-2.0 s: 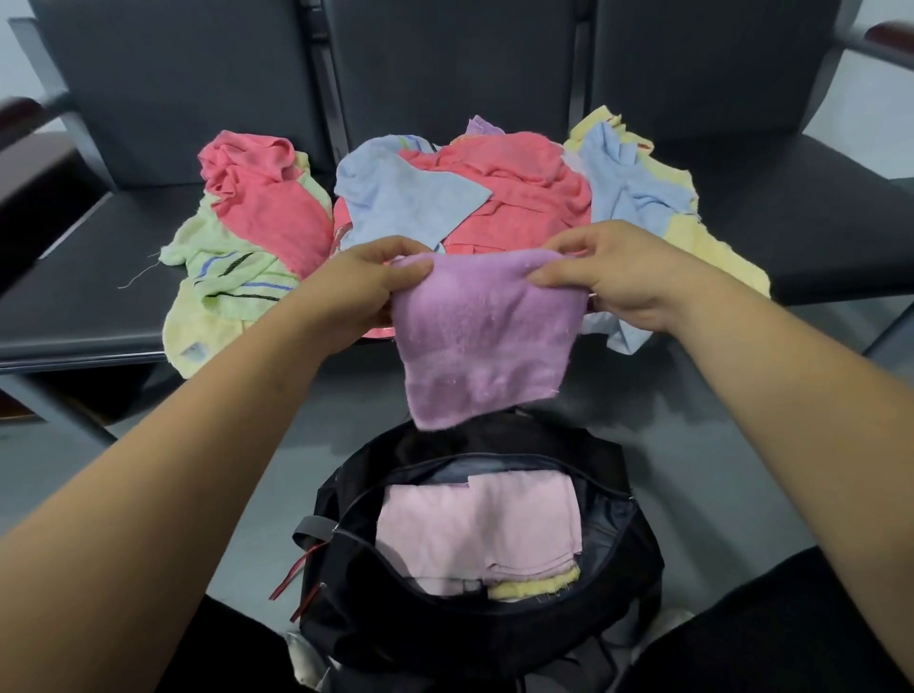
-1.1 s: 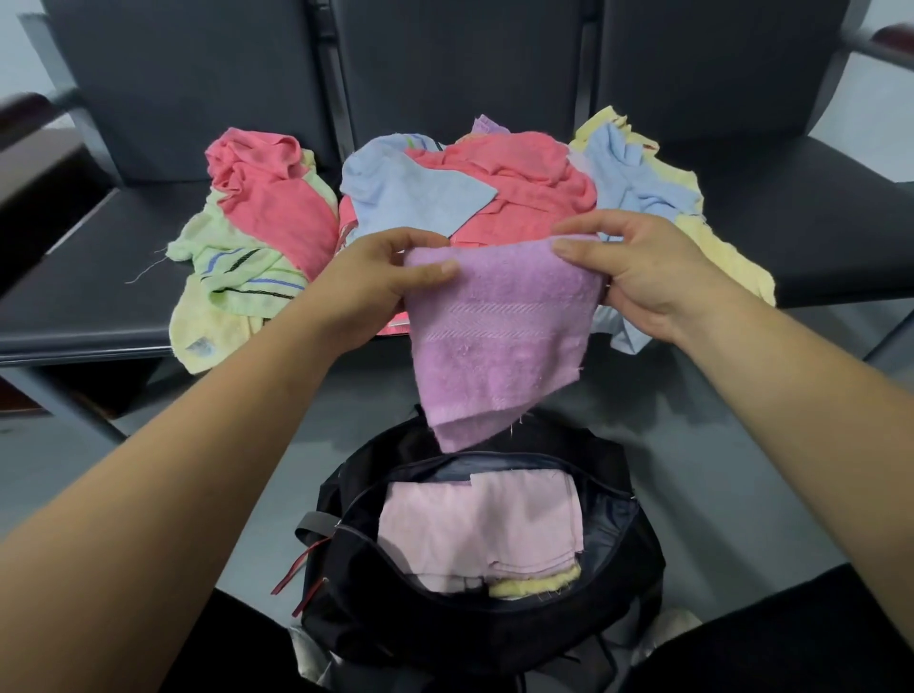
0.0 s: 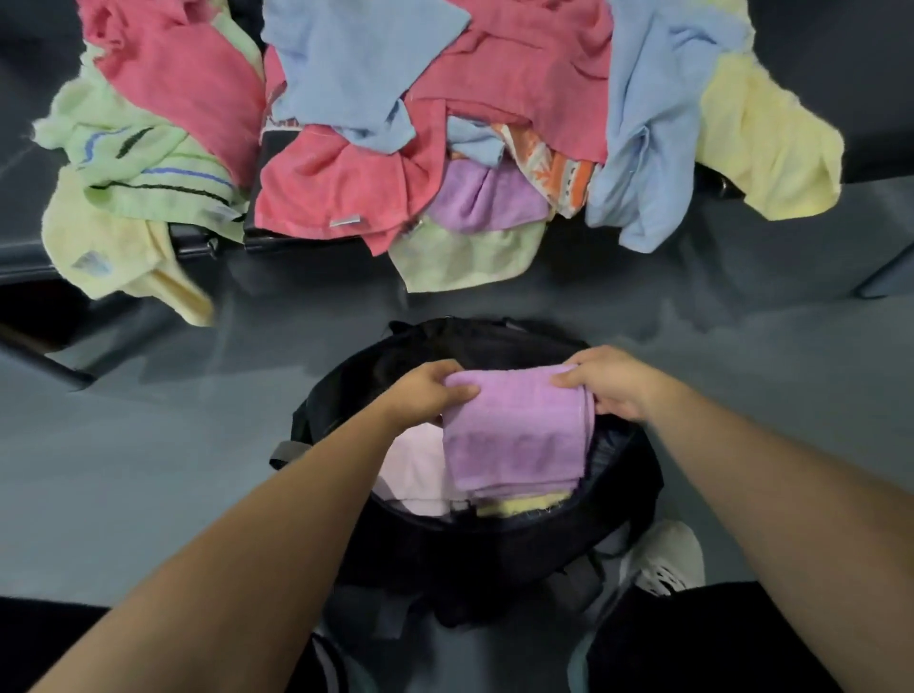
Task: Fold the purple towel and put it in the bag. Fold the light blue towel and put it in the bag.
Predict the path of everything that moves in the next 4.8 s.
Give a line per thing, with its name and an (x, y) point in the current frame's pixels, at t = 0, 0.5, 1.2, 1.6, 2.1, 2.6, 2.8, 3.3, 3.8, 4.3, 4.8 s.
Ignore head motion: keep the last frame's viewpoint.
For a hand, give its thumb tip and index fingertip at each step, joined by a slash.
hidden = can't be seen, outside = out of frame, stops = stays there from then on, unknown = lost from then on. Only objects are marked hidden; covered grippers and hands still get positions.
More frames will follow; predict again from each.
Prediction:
light blue striped towel: (354, 60) (354, 60) (354, 60) (354, 60) (345, 19) outside outside outside outside outside outside
left hand: (478, 388)/(467, 392) (478, 433)/(469, 445) (474, 242)/(471, 261) (407, 97)/(384, 80) (376, 46)/(361, 67) outside outside unknown
right hand: (552, 387)/(554, 382) (551, 428)/(564, 430) (530, 265)/(530, 275) (550, 98)/(558, 78) (491, 84)/(498, 41) outside outside unknown

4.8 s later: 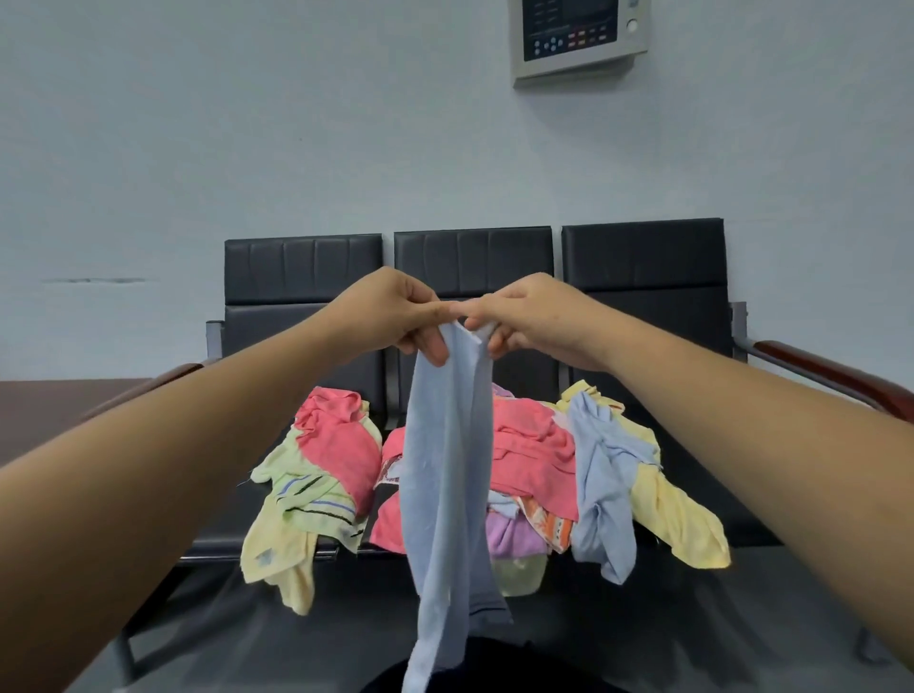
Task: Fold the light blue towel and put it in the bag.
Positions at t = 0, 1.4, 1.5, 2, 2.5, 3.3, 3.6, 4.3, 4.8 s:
light blue striped towel: (447, 486) (465, 509) (458, 520) (473, 576) (458, 561) (480, 558) (475, 559) (478, 548) (476, 546)
left hand: (464, 306)/(448, 333) (454, 369)/(459, 374) (452, 371)/(455, 379) (459, 527)/(468, 522) (429, 460)/(463, 480) (451, 483)/(465, 485) (449, 497)/(458, 494) (427, 482)/(435, 482) (428, 482)/(423, 492)
right hand: (463, 315)/(473, 336) (481, 395)/(475, 395) (470, 403)/(464, 404) (506, 418)/(497, 415) (480, 495)/(457, 510) (519, 459)/(500, 461) (496, 495)/(489, 487) (525, 473)/(519, 472) (525, 468)/(523, 466)

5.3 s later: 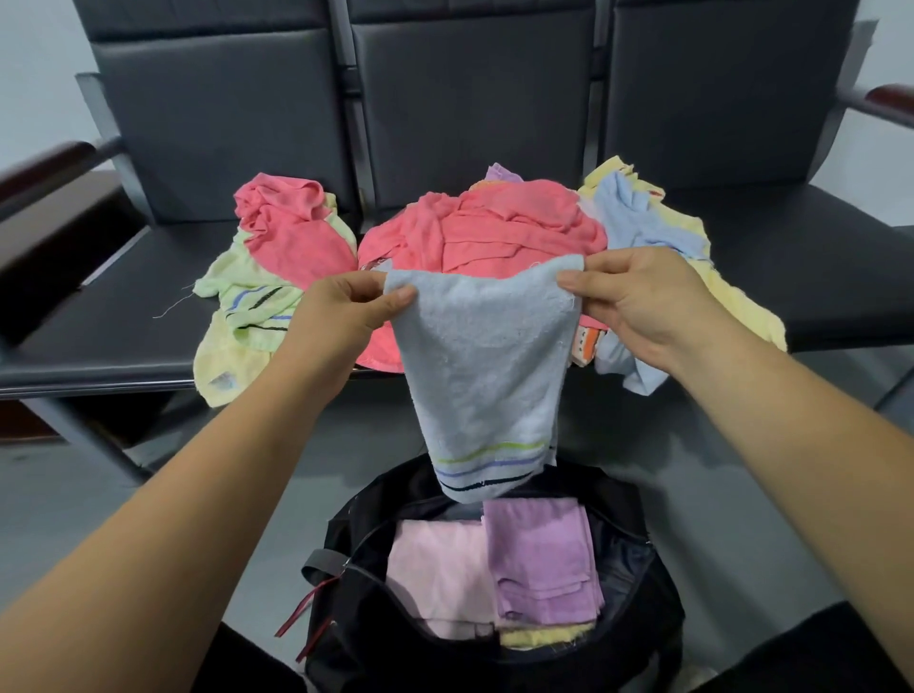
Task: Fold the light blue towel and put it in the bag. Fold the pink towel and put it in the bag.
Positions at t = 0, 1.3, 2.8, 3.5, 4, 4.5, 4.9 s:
light blue striped towel: (486, 372) (479, 396) (444, 393) (440, 557) (436, 549) (437, 569) (429, 543)
left hand: (411, 291)/(419, 298) (440, 329)/(442, 334) (400, 366)/(389, 379) (413, 524)/(399, 528) (405, 549)/(398, 545) (386, 558)/(381, 560) (408, 381)/(407, 392)
right hand: (559, 281)/(555, 276) (519, 350)/(516, 334) (485, 351)/(492, 343) (460, 523)/(477, 513) (458, 547)/(474, 540) (474, 582)/(480, 578) (470, 405)/(474, 406)

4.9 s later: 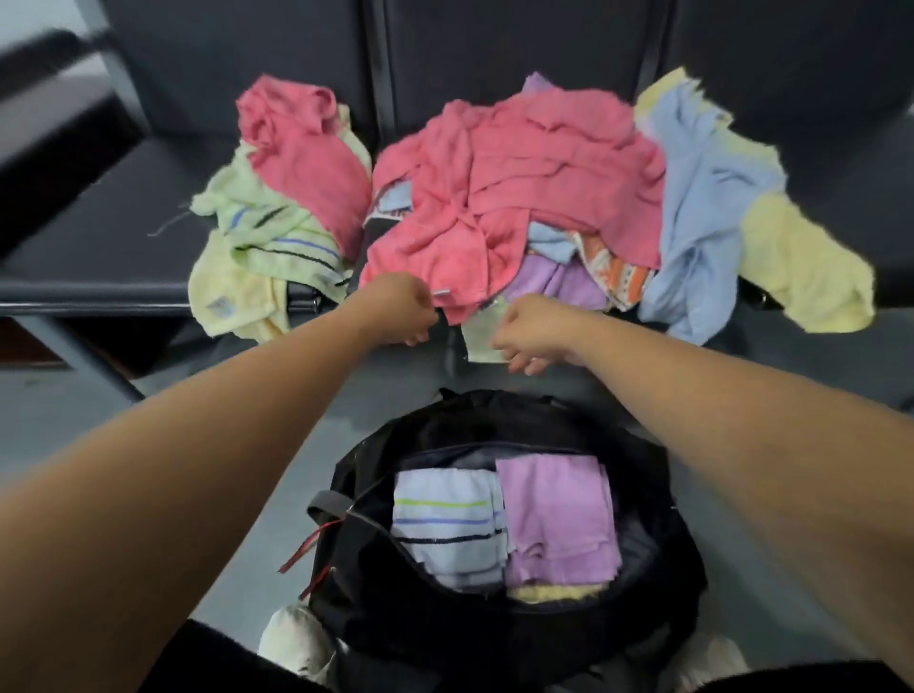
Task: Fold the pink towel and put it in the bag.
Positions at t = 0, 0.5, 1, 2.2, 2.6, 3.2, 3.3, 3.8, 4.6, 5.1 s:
pink towel: (446, 221) (446, 221) (459, 235) (225, 139) (489, 31) (763, 164) (692, 226) (482, 359) (532, 271) (541, 98)
left hand: (426, 313)/(424, 326) (492, 206)/(473, 177) (457, 197)/(455, 198) unknown
right hand: (494, 344)/(500, 346) (613, 211)/(635, 191) (615, 209)/(611, 220) outside unknown

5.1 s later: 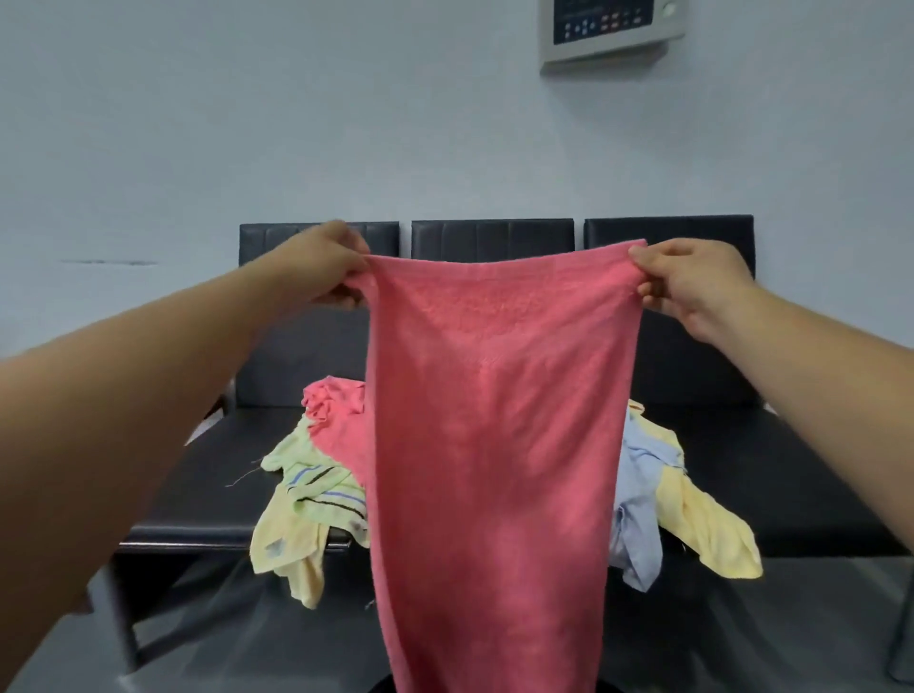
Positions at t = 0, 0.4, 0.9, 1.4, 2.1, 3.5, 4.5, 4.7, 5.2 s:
pink towel: (496, 464) (495, 457) (493, 479) (499, 481) (491, 475) (480, 471) (486, 499) (486, 487) (493, 515)
left hand: (364, 264)/(372, 261) (446, 281)/(462, 283) (484, 275)/(482, 293) (438, 328)/(408, 337) (454, 295)/(453, 299) (457, 327)/(462, 333) (438, 398)/(449, 398) (442, 386)/(456, 393) (445, 375)/(456, 388)
right hand: (627, 253)/(631, 256) (594, 261)/(583, 242) (489, 296)/(491, 299) (566, 306)/(566, 316) (540, 307)/(523, 304) (477, 400)/(463, 400) (525, 389)/(523, 383) (531, 385)/(525, 383) (547, 390)/(536, 386)

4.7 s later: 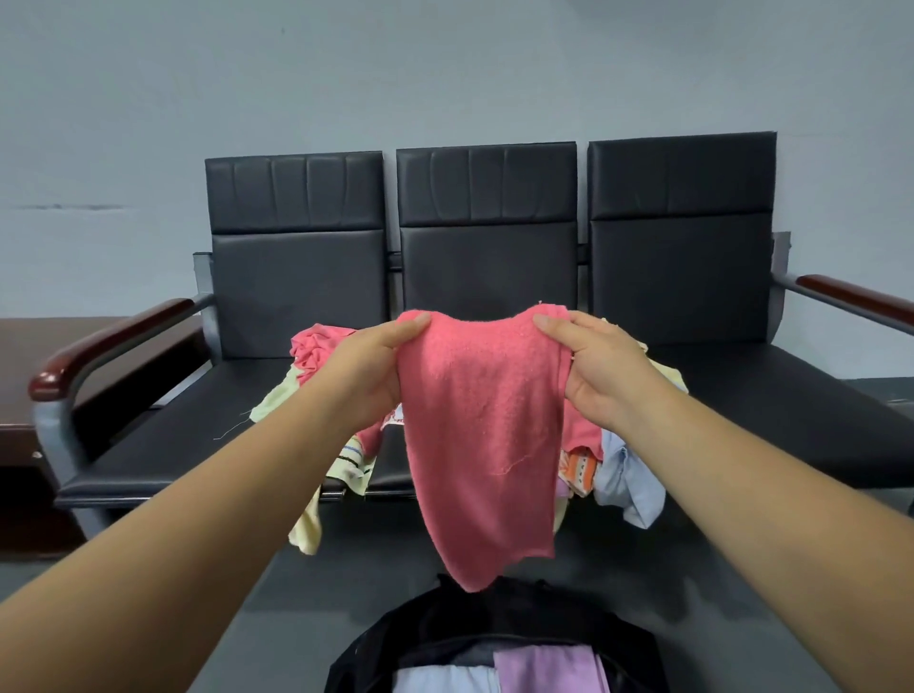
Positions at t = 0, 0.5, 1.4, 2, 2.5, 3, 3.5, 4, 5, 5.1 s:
pink towel: (481, 436) (490, 465) (495, 456) (492, 453) (497, 457) (491, 490) (500, 477) (516, 528) (511, 483) (516, 481)
left hand: (430, 326)/(446, 334) (432, 312)/(445, 328) (442, 372)/(455, 367) (450, 390)/(457, 374) (435, 371)/(445, 361) (459, 387)/(447, 391) (463, 423)/(468, 421) (477, 450)/(478, 427) (478, 449)/(481, 452) (482, 445)/(482, 449)
right hand: (532, 322)/(524, 321) (550, 327)/(537, 324) (531, 387)/(522, 378) (545, 373)/(531, 366) (558, 372)/(553, 362) (535, 415)/(542, 379) (535, 431)/(528, 422) (530, 442)/(519, 425) (538, 452)/(547, 452) (542, 447)/(553, 446)

